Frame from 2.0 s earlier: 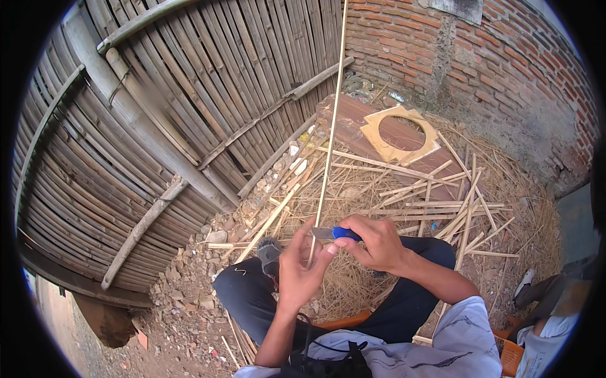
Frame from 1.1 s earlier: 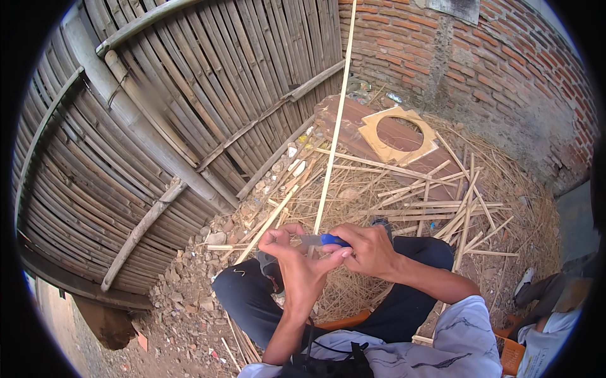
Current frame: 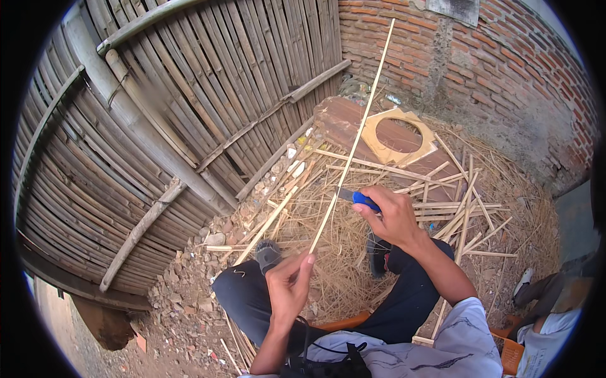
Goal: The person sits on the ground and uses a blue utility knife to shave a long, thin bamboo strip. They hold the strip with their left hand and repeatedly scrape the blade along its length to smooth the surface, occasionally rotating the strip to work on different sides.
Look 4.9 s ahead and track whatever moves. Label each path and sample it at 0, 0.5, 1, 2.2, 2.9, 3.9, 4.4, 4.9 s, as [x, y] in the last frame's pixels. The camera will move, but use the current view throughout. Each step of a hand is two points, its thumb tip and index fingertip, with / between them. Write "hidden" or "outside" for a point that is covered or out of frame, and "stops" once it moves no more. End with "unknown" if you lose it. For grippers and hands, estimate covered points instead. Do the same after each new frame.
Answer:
long thin bamboo strip: [355, 146] [358, 173] [343, 188] [349, 144] [360, 167] [301, 171] [349, 146] [363, 151]
blue utility knife: [360, 198] [387, 162] [397, 118] [331, 237] [373, 182] [391, 192] [352, 224] [337, 246]
left hand: [311, 258]/[310, 249] [298, 286]/[298, 279] [281, 298]/[283, 294] [315, 259]/[310, 245] [303, 286]/[301, 275] [270, 289]/[265, 284] [306, 267]/[298, 260] [320, 264]/[312, 256]
right hand: [354, 208]/[361, 195] [383, 166]/[388, 159] [392, 116]/[396, 118] [330, 247]/[334, 233] [368, 187]/[374, 179] [388, 197]/[393, 192] [349, 233]/[355, 221] [334, 255]/[340, 241]

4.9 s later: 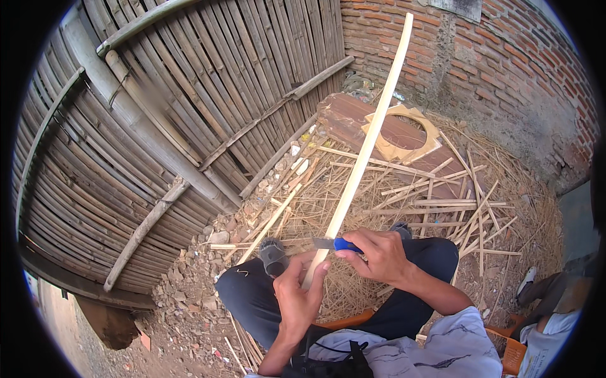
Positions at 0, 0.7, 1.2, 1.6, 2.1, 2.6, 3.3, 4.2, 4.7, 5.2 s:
long thin bamboo strip: [367, 148] [367, 164] [360, 177] [359, 190] [307, 190] [340, 148] [337, 130] [351, 173] [354, 192] [301, 228]
blue utility knife: [341, 245] [358, 225] [380, 186] [409, 123] [405, 158] [350, 205] [332, 234] [373, 164] [403, 138] [412, 162]
left hand: [324, 263]/[316, 255] [317, 276]/[311, 268] [306, 289]/[302, 283] [296, 305]/[293, 301] [277, 294]/[272, 289] [316, 265]/[314, 258] [322, 250]/[326, 239] [315, 281]/[318, 271] [286, 303]/[289, 294] [244, 315]/[238, 304]
right hand: [337, 255]/[344, 241] [354, 234]/[363, 222] [377, 192]/[382, 182] [406, 123]/[408, 125] [399, 164]/[403, 159] [346, 212]/[346, 203] [331, 245]/[335, 229] [368, 171]/[373, 166] [397, 138]/[400, 138] [407, 167]/[414, 164]

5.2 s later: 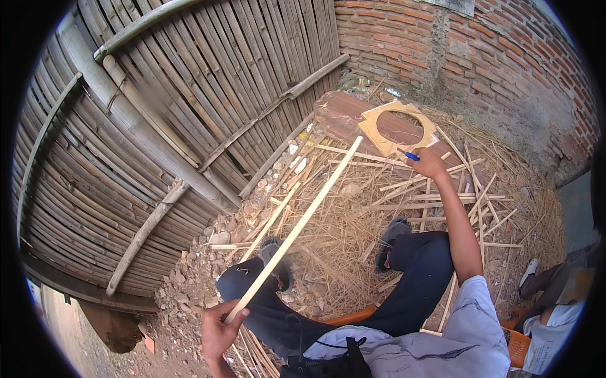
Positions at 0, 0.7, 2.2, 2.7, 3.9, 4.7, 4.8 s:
long thin bamboo strip: [301, 224] [335, 209] [327, 141] [350, 126] [347, 129] [356, 161] [358, 163]
blue utility knife: [411, 156] [366, 182] [367, 178] [341, 214] [337, 215] [378, 155] [391, 139]
left hand: [247, 311]/[241, 301] [267, 277]/[261, 270] [301, 245]/[297, 244] [322, 238]/[312, 232] [320, 236]/[308, 239] [313, 260]/[303, 267] [310, 266]/[301, 272]
right hand: [406, 161]/[413, 158] [363, 195]/[361, 176] [359, 185]/[367, 169] [339, 226]/[344, 210] [336, 226]/[340, 212] [374, 157]/[378, 154] [385, 140]/[389, 140]

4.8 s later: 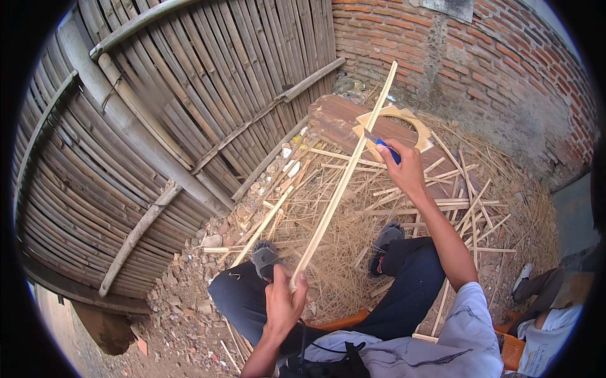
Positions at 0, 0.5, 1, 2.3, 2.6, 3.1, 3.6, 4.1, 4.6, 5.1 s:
long thin bamboo strip: [349, 170] [336, 168] [367, 164] [359, 122] [354, 120] [362, 151] [359, 158] [354, 164] [344, 186] [291, 207]
blue utility knife: [383, 146] [387, 154] [390, 159] [336, 228] [330, 229] [376, 168] [372, 174] [374, 170] [401, 137] [414, 133]
left hand: [301, 273]/[292, 280] [291, 279]/[286, 286] [314, 279]/[308, 266] [314, 248]/[306, 234] [314, 244]/[306, 233] [314, 266]/[311, 253] [307, 260]/[306, 250] [294, 264]/[290, 254] [270, 285]/[266, 276] [233, 294]/[229, 288]
right hand: [378, 147]/[382, 147] [377, 150]/[368, 154] [369, 161]/[369, 159] [331, 241]/[339, 222] [328, 241]/[334, 221] [368, 176]/[374, 165] [365, 182]/[370, 172] [367, 176]/[373, 168] [396, 136]/[398, 136] [410, 130]/[410, 133]

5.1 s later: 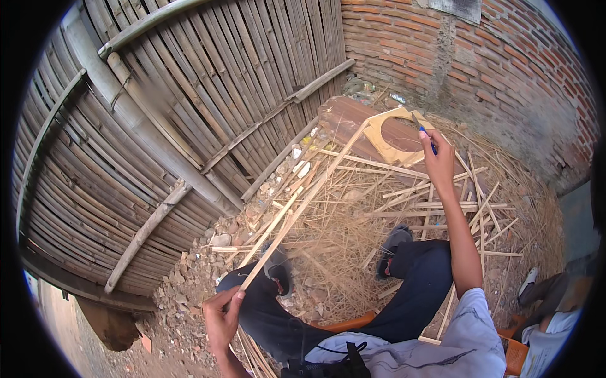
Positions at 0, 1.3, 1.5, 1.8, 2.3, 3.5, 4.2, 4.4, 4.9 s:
long thin bamboo strip: [303, 207] [349, 153] [351, 156] [357, 154] [367, 159] [359, 185] [300, 211] [320, 204] [359, 194]
blue utility knife: [425, 135] [364, 184] [364, 189] [357, 198] [370, 186] [391, 154] [400, 162] [401, 150] [403, 159]
left hand: [242, 293]/[238, 287] [312, 259]/[316, 251] [311, 265]/[312, 259] [312, 265]/[312, 256] [315, 270]/[328, 269] [295, 287]/[306, 288] [248, 307]/[258, 307] [258, 304]/[272, 308] [277, 301]/[280, 295]
right hand: [421, 132]/[421, 135] [357, 195]/[364, 185] [359, 198]/[365, 186] [353, 205]/[359, 194] [365, 193]/[371, 182] [387, 157]/[391, 152] [394, 161]/[401, 159] [387, 151]/[382, 155] [384, 159]/[384, 169]

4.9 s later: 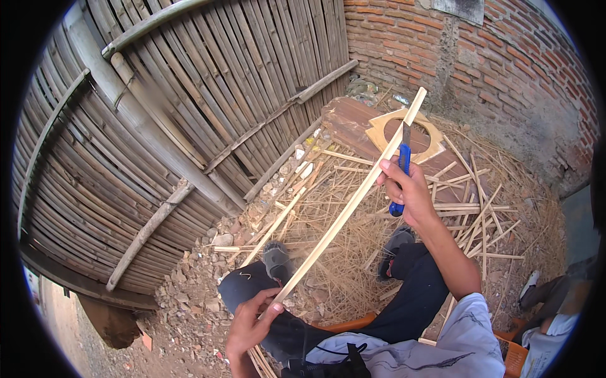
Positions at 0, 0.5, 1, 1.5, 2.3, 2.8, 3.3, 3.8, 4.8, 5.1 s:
long thin bamboo strip: [360, 196] [363, 199] [350, 175] [357, 177] [344, 187] [342, 207] [305, 218] [339, 195] [347, 211] [338, 216]
blue utility knife: [404, 161] [413, 166] [360, 224] [342, 237] [358, 202] [387, 162] [399, 132] [338, 240] [393, 171] [423, 108]
left hand: [278, 301]/[280, 295] [311, 257]/[317, 253] [310, 255]/[308, 243] [321, 255]/[316, 242] [312, 263]/[307, 248] [302, 287]/[301, 276] [277, 290]/[281, 286] [307, 276]/[303, 263] [306, 293]/[303, 281] [293, 298]/[292, 287]
right hand: [385, 161]/[386, 171] [393, 165]/[380, 166] [352, 232]/[359, 215] [337, 249]/[342, 230] [354, 212]/[359, 197] [379, 167]/[383, 158] [391, 135]/[395, 134] [334, 251]/[340, 234] [386, 178]/[392, 167] [416, 109]/[418, 112]

